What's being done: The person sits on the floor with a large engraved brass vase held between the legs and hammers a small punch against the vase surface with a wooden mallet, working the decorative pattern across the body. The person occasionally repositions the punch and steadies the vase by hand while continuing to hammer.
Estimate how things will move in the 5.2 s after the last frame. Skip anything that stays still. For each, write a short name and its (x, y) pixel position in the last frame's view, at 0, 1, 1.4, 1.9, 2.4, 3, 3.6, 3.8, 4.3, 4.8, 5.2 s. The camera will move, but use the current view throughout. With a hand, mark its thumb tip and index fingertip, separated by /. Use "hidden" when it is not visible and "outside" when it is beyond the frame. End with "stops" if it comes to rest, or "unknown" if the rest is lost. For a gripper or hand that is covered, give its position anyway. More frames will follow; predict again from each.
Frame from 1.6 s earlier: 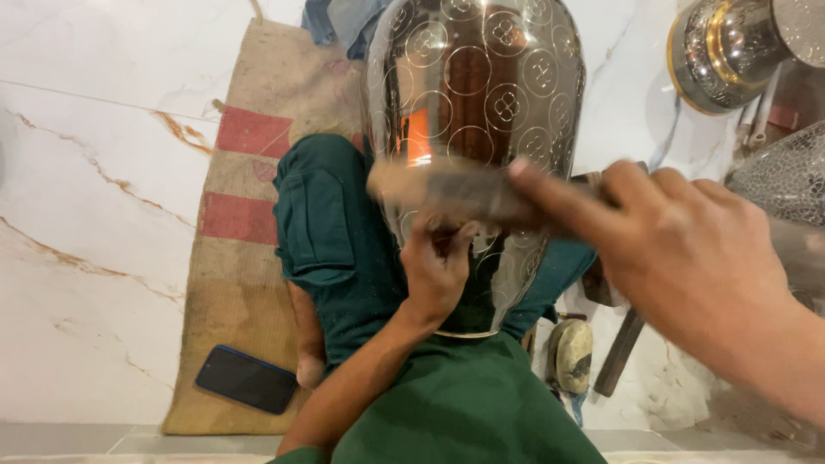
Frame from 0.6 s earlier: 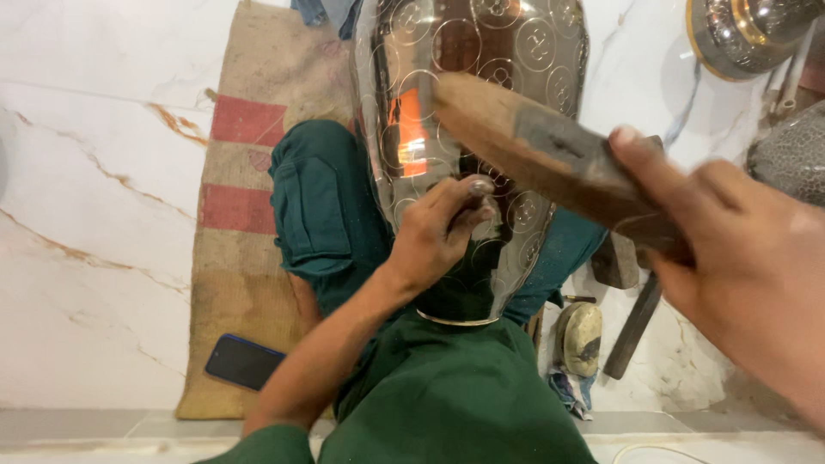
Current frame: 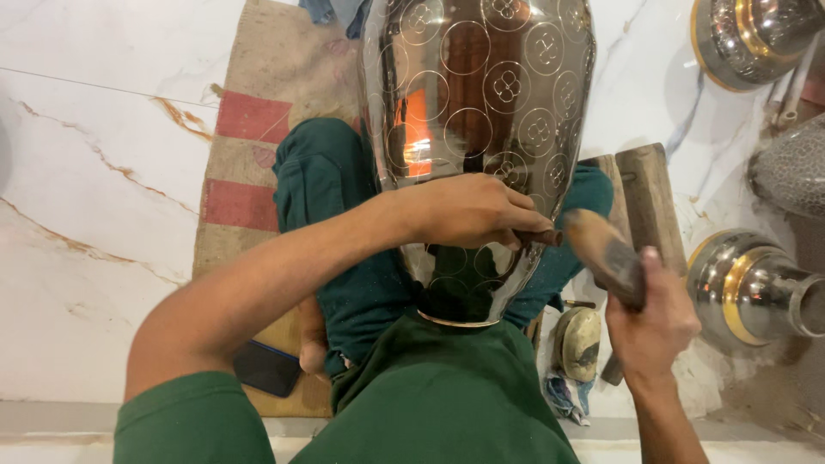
long wooden mallet stick: (624, 277) (663, 253) (640, 248) (634, 190) (598, 180) (593, 246) (606, 187) (627, 211) (615, 192) (665, 195) (655, 233)
small metal punch: (541, 237) (528, 207) (500, 185) (465, 183) (436, 218) (436, 219) (437, 219) (439, 216) (447, 208) (478, 194) (522, 193)
left hand: (512, 252)/(554, 229) (507, 229)/(546, 193) (488, 213)/(522, 182) (479, 205)/(474, 174) (463, 215)/(448, 207) (442, 225)/(439, 217) (462, 210)/(438, 194) (451, 212)/(445, 197) (471, 205)/(463, 195) (488, 202)/(487, 189) (513, 218)/(533, 182)
right hand: (617, 289)/(645, 258) (616, 272)/(680, 222) (641, 261)/(629, 212) (637, 223)/(621, 127) (597, 212)/(484, 169) (560, 234)/(455, 195) (591, 189)/(495, 154) (570, 215)/(469, 175) (582, 216)/(537, 128) (658, 196)/(594, 154) (653, 269)/(659, 194)

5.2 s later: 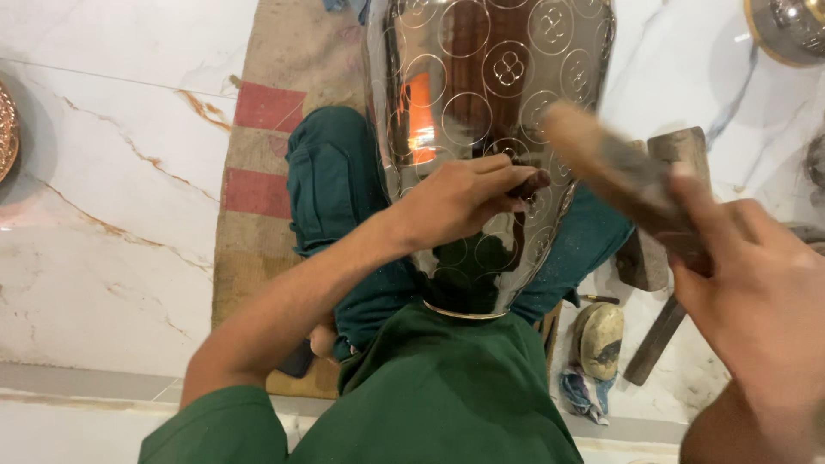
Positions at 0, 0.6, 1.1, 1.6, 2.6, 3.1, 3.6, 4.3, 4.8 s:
long wooden mallet stick: (677, 226) (642, 274) (619, 251) (646, 264) (649, 269) (590, 271) (651, 273) (652, 268) (635, 262)
small metal punch: (528, 182) (552, 229) (553, 189) (539, 192) (264, 184) (526, 221) (513, 224) (444, 245) (535, 232)
left hand: (520, 208)/(541, 171) (525, 241)/(563, 223) (530, 212)/(578, 183) (515, 210)/(550, 178) (293, 170)/(273, 160) (511, 244)/(545, 218) (501, 242)/(537, 222) (465, 228)/(461, 215) (511, 245)/(550, 225)
right hand: (674, 266)/(681, 183) (620, 286)/(666, 262) (597, 272)/(654, 224) (633, 268)/(671, 221) (584, 251)/(607, 237) (580, 294)/(606, 230) (633, 278)/(648, 231) (648, 271)/(568, 194) (622, 270)/(651, 225)

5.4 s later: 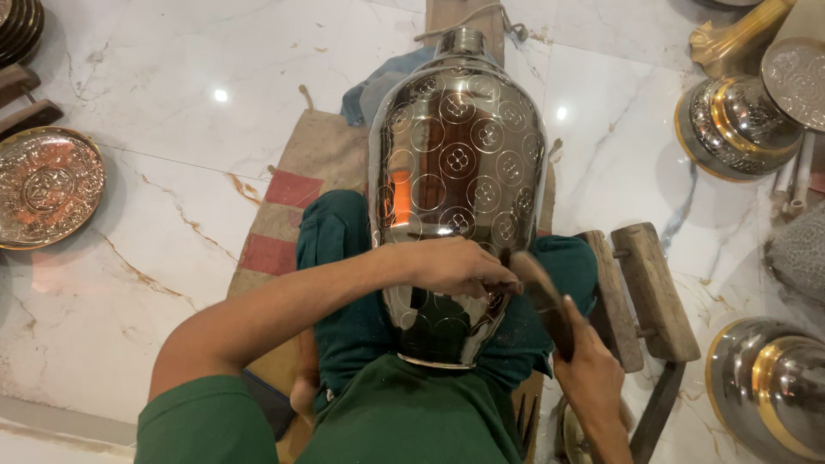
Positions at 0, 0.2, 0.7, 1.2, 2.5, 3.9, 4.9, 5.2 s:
long wooden mallet stick: (562, 329) (632, 346) (605, 319) (561, 279) (528, 276) (601, 333) (589, 317) (596, 314)
small metal punch: (503, 286) (505, 291) (494, 276) (439, 280) (422, 297) (481, 260) (473, 290) (424, 307)
left hand: (481, 299)/(516, 285) (481, 301)/(521, 285) (478, 293)/(507, 272) (455, 282)/(449, 270) (443, 283)/(434, 275) (479, 280)/(490, 256) (462, 306)/(480, 285) (445, 301)/(440, 287)
right hand: (558, 351)/(572, 297) (600, 334)/(642, 329) (572, 325)/(610, 313) (559, 293)/(510, 228) (528, 283)/(474, 232) (566, 337)/(619, 309) (567, 330)/(603, 275) (570, 313)/(501, 263)

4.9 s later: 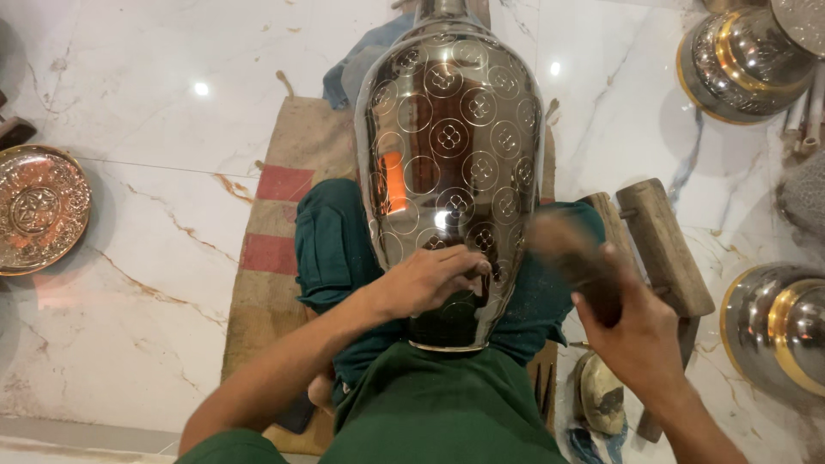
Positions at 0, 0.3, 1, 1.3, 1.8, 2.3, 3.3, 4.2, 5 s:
long wooden mallet stick: (599, 286) (607, 285) (612, 272) (554, 263) (625, 281) (614, 303) (596, 300) (611, 260) (508, 283)
small metal punch: (477, 269) (428, 291) (429, 272) (424, 273) (457, 275) (493, 277) (500, 265) (472, 252) (454, 264)
left hand: (467, 287)/(483, 264) (449, 283)/(443, 269) (449, 277)/(434, 262) (446, 276)/(431, 264) (459, 277)/(452, 270) (481, 292)/(505, 269) (482, 286)/(515, 260) (466, 274)/(473, 246) (446, 298)/(448, 282)
right hand: (577, 300)/(611, 241) (579, 285)/(502, 241) (589, 266)/(514, 216) (528, 274)/(516, 200) (597, 279)/(521, 238) (576, 303)/(590, 294) (572, 315)/(617, 272) (597, 280)/(603, 206) (516, 297)/(429, 257)

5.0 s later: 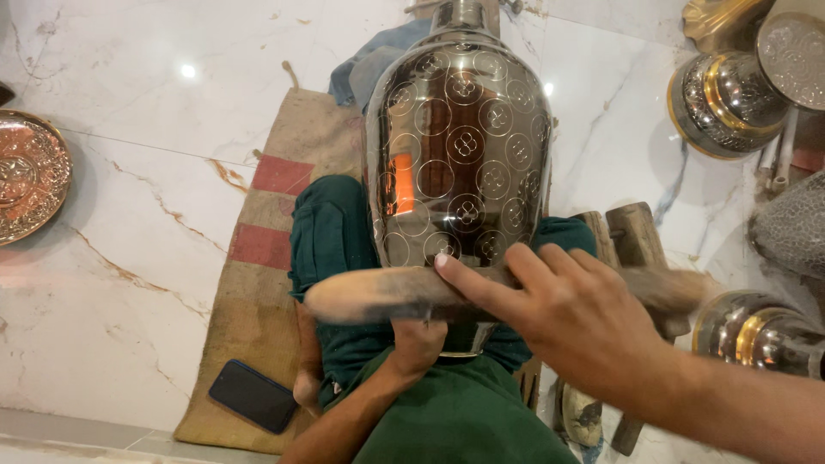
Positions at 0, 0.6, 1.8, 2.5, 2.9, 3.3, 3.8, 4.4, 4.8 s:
long wooden mallet stick: (522, 291) (609, 275) (607, 302) (563, 338) (560, 323) (588, 322) hidden hidden hidden
small metal punch: (456, 269) (442, 277) (471, 261) (499, 302) (417, 167) (269, 247) (288, 194) (314, 164) (350, 131)
left hand: (444, 303)/(447, 287) (460, 279)/(445, 267) (473, 283)/(480, 261) (486, 313)/(513, 301) (437, 177)/(443, 177) (284, 224)/(283, 222) (298, 167)/(302, 170) (327, 154)/(325, 142) (374, 94)/(386, 124)
right hand: (527, 306)/(448, 260) (598, 273)/(528, 214) (583, 304)/(597, 248) (553, 336)/(569, 312) (549, 329)/(570, 297) (565, 305)/(606, 294) (608, 269)/(586, 263) (564, 240)/(603, 235) (538, 164)/(515, 165)

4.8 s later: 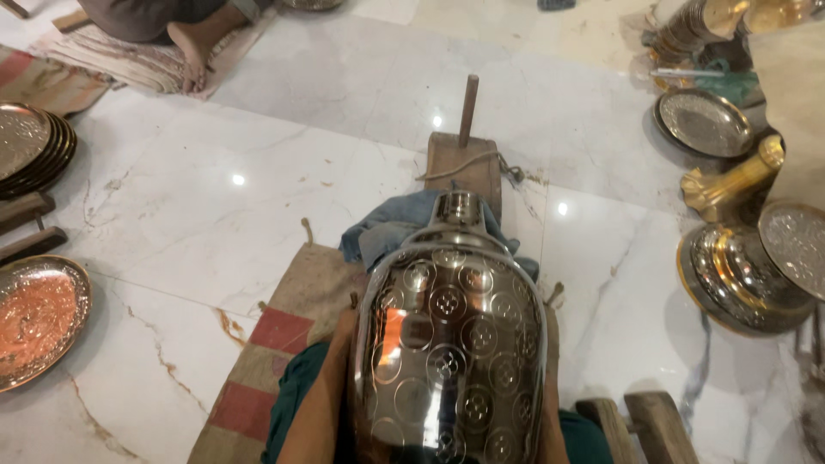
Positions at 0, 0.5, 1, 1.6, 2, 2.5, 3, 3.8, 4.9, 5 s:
long wooden mallet stick: hidden hidden hidden hidden hidden outside (631, 405) (535, 335) outside (689, 463)
small metal punch: (353, 300) (349, 300) (340, 290) (316, 313) (383, 303) (475, 334) (475, 340) (426, 345) (507, 356) (503, 360)
left hand: (378, 269)/(389, 291) (379, 268)/(392, 298) (366, 261)/(357, 293) (330, 320)/(322, 299) (408, 315)/(392, 288) (469, 359)/(493, 324) (467, 362)/(479, 340) (449, 354)/(438, 338) (484, 375)/(516, 363) (485, 378)/(516, 367)
right hand: (541, 342)/(518, 337) (495, 356)/(480, 356) (473, 365)/(465, 366) outside outside outside/(626, 437) (621, 422)/(622, 338) (545, 368)/(496, 285) (622, 461)/(688, 420) (622, 448)/(703, 419)

